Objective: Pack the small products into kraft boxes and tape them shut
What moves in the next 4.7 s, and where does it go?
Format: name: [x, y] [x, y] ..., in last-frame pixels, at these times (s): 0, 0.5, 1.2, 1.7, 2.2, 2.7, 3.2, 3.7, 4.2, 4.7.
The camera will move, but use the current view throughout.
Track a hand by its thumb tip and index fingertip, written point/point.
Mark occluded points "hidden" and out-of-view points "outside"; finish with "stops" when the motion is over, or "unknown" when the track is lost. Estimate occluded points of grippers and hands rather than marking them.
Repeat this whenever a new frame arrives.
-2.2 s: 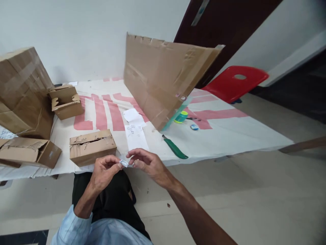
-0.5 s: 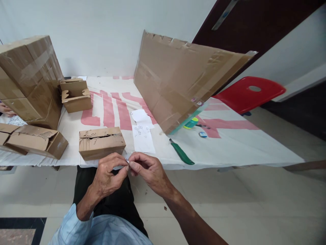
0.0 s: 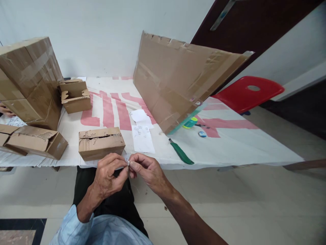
small kraft box with printed flaps: [101, 144] [101, 144] [101, 144] [101, 144] [101, 144] [104, 143] [102, 145] [102, 151] [102, 152] [102, 149]
green utility knife: [181, 152] [181, 152] [181, 152] [181, 152] [181, 152] [181, 152] [181, 152] [176, 147] [153, 142] [144, 142]
small white sticker scrap: [128, 163] [129, 162] [143, 145] [144, 126] [142, 127] [141, 130] hidden hidden hidden hidden
left hand: [127, 166]/[132, 171] [127, 165]/[130, 170] [132, 159]/[133, 156] unknown
right hand: [129, 161]/[131, 169] [131, 159]/[132, 167] [144, 142]/[143, 146] [146, 126]/[146, 128] [145, 128]/[144, 129] [143, 131]/[142, 134] [123, 139]/[120, 140] [171, 148]/[174, 149] [148, 142]/[144, 141] [139, 143]/[141, 143]

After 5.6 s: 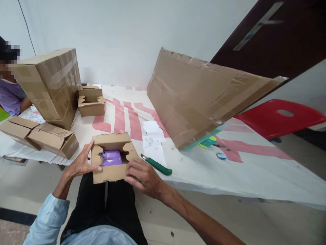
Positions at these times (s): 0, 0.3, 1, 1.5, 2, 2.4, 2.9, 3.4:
purple tissue pack: [111, 159] [111, 159] [111, 159] [102, 162] [102, 163] [103, 167] [103, 162] [120, 143]
left hand: [102, 167]/[96, 139] [103, 169]/[95, 139] [103, 170]/[99, 143] [104, 173]/[104, 149] [103, 169]/[103, 146] [104, 168]/[103, 146] [94, 149]/[90, 135] [110, 132]/[111, 119]
right hand: [124, 174]/[126, 177] [117, 162]/[122, 165] [126, 153]/[125, 155] [118, 159]/[116, 156] [114, 156]/[115, 158] [111, 157]/[111, 159] [119, 138]/[120, 142] [116, 116]/[117, 118]

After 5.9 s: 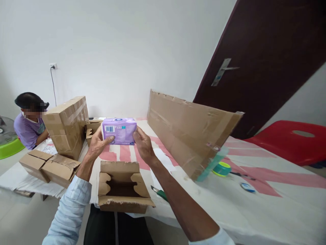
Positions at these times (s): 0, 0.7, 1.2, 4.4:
small kraft box with printed flaps: [123, 189] [127, 183] [131, 175] [100, 134]
green utility knife: [161, 194] [161, 194] [161, 194] [173, 205]
purple tissue pack: [119, 131] [99, 144] [101, 137] hidden
left hand: [113, 137]/[111, 126] [99, 147]/[94, 144] [104, 140]/[102, 140] [74, 171]/[73, 166]
right hand: [132, 131]/[127, 124] [135, 173]/[133, 179] [141, 173]/[137, 175] [177, 211]/[175, 202]

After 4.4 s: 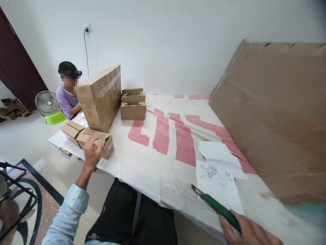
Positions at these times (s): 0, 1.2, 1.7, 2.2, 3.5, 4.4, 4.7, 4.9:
small kraft box with taped seam: [97, 142] [130, 146] [143, 151] [147, 153] [151, 154] [128, 148] stops
green utility knife: [219, 208] [240, 211] [269, 229] [263, 218] stops
left hand: [100, 144]/[100, 140] [117, 159]/[114, 139] [126, 169]/[122, 142] [142, 173]/[136, 142] [140, 172]/[136, 143] [120, 163]/[114, 142] stops
right hand: [223, 215]/[224, 205] [252, 225]/[251, 219] [273, 236]/[274, 232] [146, 163]/[143, 163] [163, 143]/[164, 149] [235, 170]/[232, 172] [243, 166]/[236, 168] [230, 164]/[225, 166]

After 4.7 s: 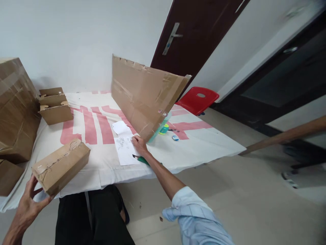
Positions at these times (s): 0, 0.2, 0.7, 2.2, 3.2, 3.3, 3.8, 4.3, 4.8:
small kraft box with taped seam: [62, 166] [61, 165] [63, 166] [73, 165] [64, 172] [67, 172] [67, 173] [69, 175] [69, 178]
green utility knife: [144, 161] [144, 161] [144, 161] [144, 161] [144, 161] [144, 161] [141, 163] [141, 155] [59, 175]
left hand: [53, 191]/[40, 169] [53, 190]/[41, 170] [53, 190]/[40, 169] [76, 188]/[59, 160] [52, 202]/[34, 175] [51, 203]/[35, 177] [48, 196]/[40, 180] [48, 200]/[38, 186] [48, 203]/[43, 184]
right hand: [132, 138]/[131, 141] [128, 140]/[127, 142] [126, 139]/[126, 142] [68, 173]/[69, 173] [81, 163]/[79, 151] [81, 167]/[79, 155] [142, 168]/[142, 165] [142, 158]/[139, 155] [64, 173]/[62, 173]

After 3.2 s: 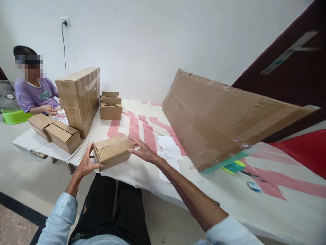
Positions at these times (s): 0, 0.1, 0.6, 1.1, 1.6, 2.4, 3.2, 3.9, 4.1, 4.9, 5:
small kraft box with taped seam: [113, 151] [115, 152] [115, 153] [117, 155] [116, 157] [120, 157] [113, 152] [115, 152] [114, 152] [115, 154] [116, 154]
green utility knife: [194, 182] [194, 182] [187, 182] [195, 172] [121, 147] [128, 142] [144, 162] [147, 168] stops
left hand: [103, 166]/[94, 143] [102, 166]/[95, 144] [102, 160]/[97, 148] [102, 163]/[97, 151] [101, 165]/[99, 151] [103, 165]/[102, 150] [98, 160]/[100, 139] [106, 158]/[102, 138] [108, 156]/[104, 141] [96, 148]/[95, 144] [96, 148]/[96, 147]
right hand: [129, 150]/[128, 141] [129, 153]/[128, 143] [187, 187]/[188, 185] [196, 175]/[191, 172] [123, 148]/[119, 149] [126, 142]/[132, 143] [144, 162]/[141, 157] [123, 162]/[121, 164] [117, 154]/[119, 156] [125, 157]/[124, 154] [124, 157]/[122, 154]

